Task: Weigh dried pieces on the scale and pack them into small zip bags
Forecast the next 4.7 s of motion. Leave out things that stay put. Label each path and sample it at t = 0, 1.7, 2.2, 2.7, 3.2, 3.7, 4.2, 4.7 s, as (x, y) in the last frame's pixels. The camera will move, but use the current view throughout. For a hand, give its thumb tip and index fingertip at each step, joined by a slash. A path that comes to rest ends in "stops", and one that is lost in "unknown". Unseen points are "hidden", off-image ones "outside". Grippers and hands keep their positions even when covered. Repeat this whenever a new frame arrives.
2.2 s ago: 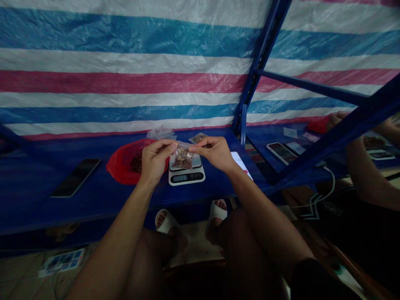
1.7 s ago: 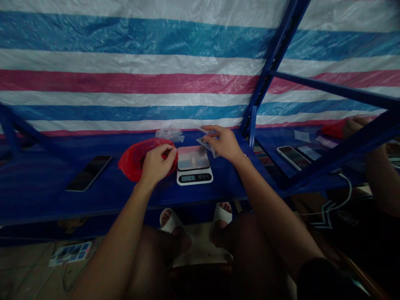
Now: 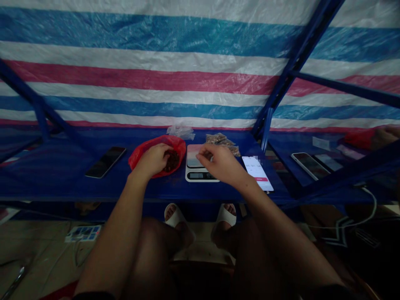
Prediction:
left hand: (168, 155)/(174, 152) (152, 158)/(157, 154) unknown
right hand: (198, 155)/(199, 161) (167, 157)/(163, 158) (166, 152)/(161, 153) (165, 152)/(162, 151) (196, 148)/(194, 146) (206, 153)/(200, 150) stops

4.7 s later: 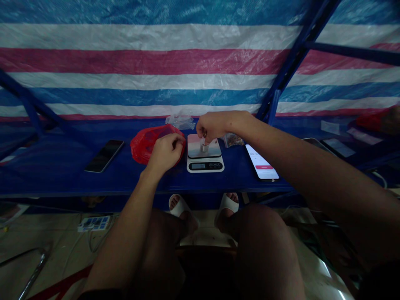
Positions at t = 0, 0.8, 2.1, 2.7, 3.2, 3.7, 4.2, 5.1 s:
left hand: (179, 143)/(186, 142) (179, 143)/(186, 143) (175, 142)/(182, 140) (175, 150)/(177, 148) (175, 141)/(178, 141) (181, 138)/(186, 135) (170, 140)/(179, 124) (160, 149)/(167, 143)
right hand: (207, 145)/(200, 139) (204, 147)/(201, 140) (208, 141)/(199, 141) (218, 136)/(211, 139) (220, 141)/(216, 143) (219, 137)/(216, 142) (196, 135)/(193, 142) (173, 149)/(169, 153)

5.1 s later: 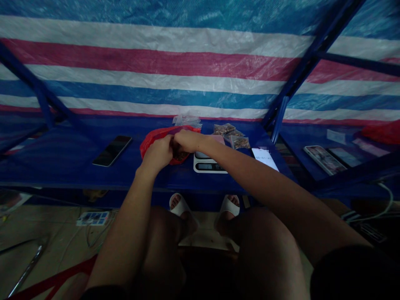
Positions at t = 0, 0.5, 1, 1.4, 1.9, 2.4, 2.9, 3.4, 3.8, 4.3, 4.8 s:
pinch of brown dried pieces: hidden hidden (178, 138) (214, 129) (216, 136) (214, 140) (213, 141) stops
left hand: (168, 146)/(175, 141) (170, 144)/(177, 139) (172, 143)/(179, 137) (174, 140)/(179, 135) (179, 139)/(182, 135) (180, 140)/(183, 135) (182, 139)/(184, 135) (181, 140)/(184, 137) (180, 140)/(184, 137) (180, 140)/(183, 138) (181, 148)/(184, 147)
right hand: (181, 148)/(177, 151) (182, 141)/(176, 143) (185, 138)/(177, 138) (208, 137)/(204, 134) (214, 142)/(208, 139) (215, 143)/(209, 143) (217, 141)/(209, 145) (214, 142)/(209, 142) (218, 135)/(212, 139) (222, 148)/(221, 152) (221, 139)/(217, 142)

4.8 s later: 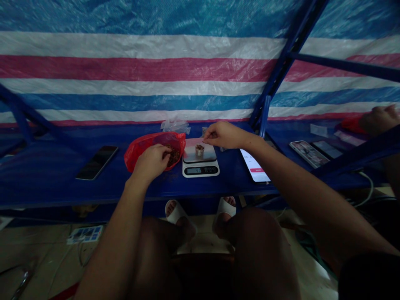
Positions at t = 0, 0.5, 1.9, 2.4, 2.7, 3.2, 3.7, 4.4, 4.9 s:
red plastic bag of dried pieces: (155, 149) (155, 149) (150, 151) stops
left hand: (168, 155)/(172, 153) (168, 157)/(172, 156) (156, 156)/(160, 155) (157, 154)/(163, 151) (157, 153)/(163, 150) (157, 152)/(161, 149) (158, 151)/(163, 149) (180, 159)/(182, 159) (185, 159)/(186, 161)
right hand: (207, 142)/(204, 145) (191, 141)/(190, 147) (168, 150)/(163, 153) (169, 151)/(164, 154) (173, 143)/(168, 146) (200, 147)/(195, 151) (201, 146)/(197, 151) (229, 160)/(226, 161) (226, 158)/(226, 160)

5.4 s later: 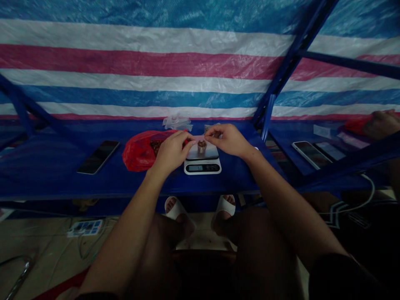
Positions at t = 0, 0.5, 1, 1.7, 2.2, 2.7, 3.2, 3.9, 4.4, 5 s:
red plastic bag of dried pieces: (149, 149) (149, 149) (149, 149) (149, 149) (157, 150) (152, 139) stops
small clear cup: (202, 148) (202, 148) (202, 148) (202, 148) (202, 148) (202, 148) (202, 146) (203, 146) (211, 140) (208, 142)
small clear zip bag: hidden hidden hidden hidden hidden hidden hidden (174, 112) (196, 141) (193, 149)
left hand: (194, 141)/(194, 143) (200, 138)/(201, 139) (201, 138)/(204, 140) (167, 143)/(175, 142) (145, 148)/(137, 150) (130, 135)/(124, 119) (164, 109)/(163, 106) (170, 118)/(174, 111) (196, 142)/(196, 124) (182, 157)/(195, 140)
right hand: (206, 138)/(204, 141) (203, 139)/(202, 143) (207, 137)/(203, 140) (214, 138)/(211, 138) (212, 140)/(208, 138) (213, 139)/(209, 136) (204, 154)/(202, 136) (202, 149)/(202, 142) (210, 145)/(208, 135) (207, 148)/(206, 139)

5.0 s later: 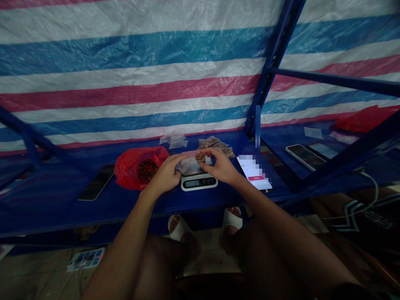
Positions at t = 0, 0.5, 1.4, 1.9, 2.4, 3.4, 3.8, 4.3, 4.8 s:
small clear cup: (202, 157) (202, 158) (201, 161) (203, 161) (200, 163) (200, 161) (197, 153) (197, 151) (199, 147)
left hand: (178, 174)/(190, 157) (193, 175)/(193, 164) (192, 178)/(191, 155) (194, 174)/(193, 153) (195, 171)/(194, 149) (199, 167)/(196, 149) (200, 161)/(190, 144) stops
right hand: (200, 164)/(199, 155) (201, 164)/(200, 156) (201, 167)/(198, 159) (203, 167)/(198, 157) (199, 169)/(193, 161) (198, 163)/(191, 157) (194, 156)/(194, 148) (193, 154)/(196, 147) (200, 148)/(201, 134)

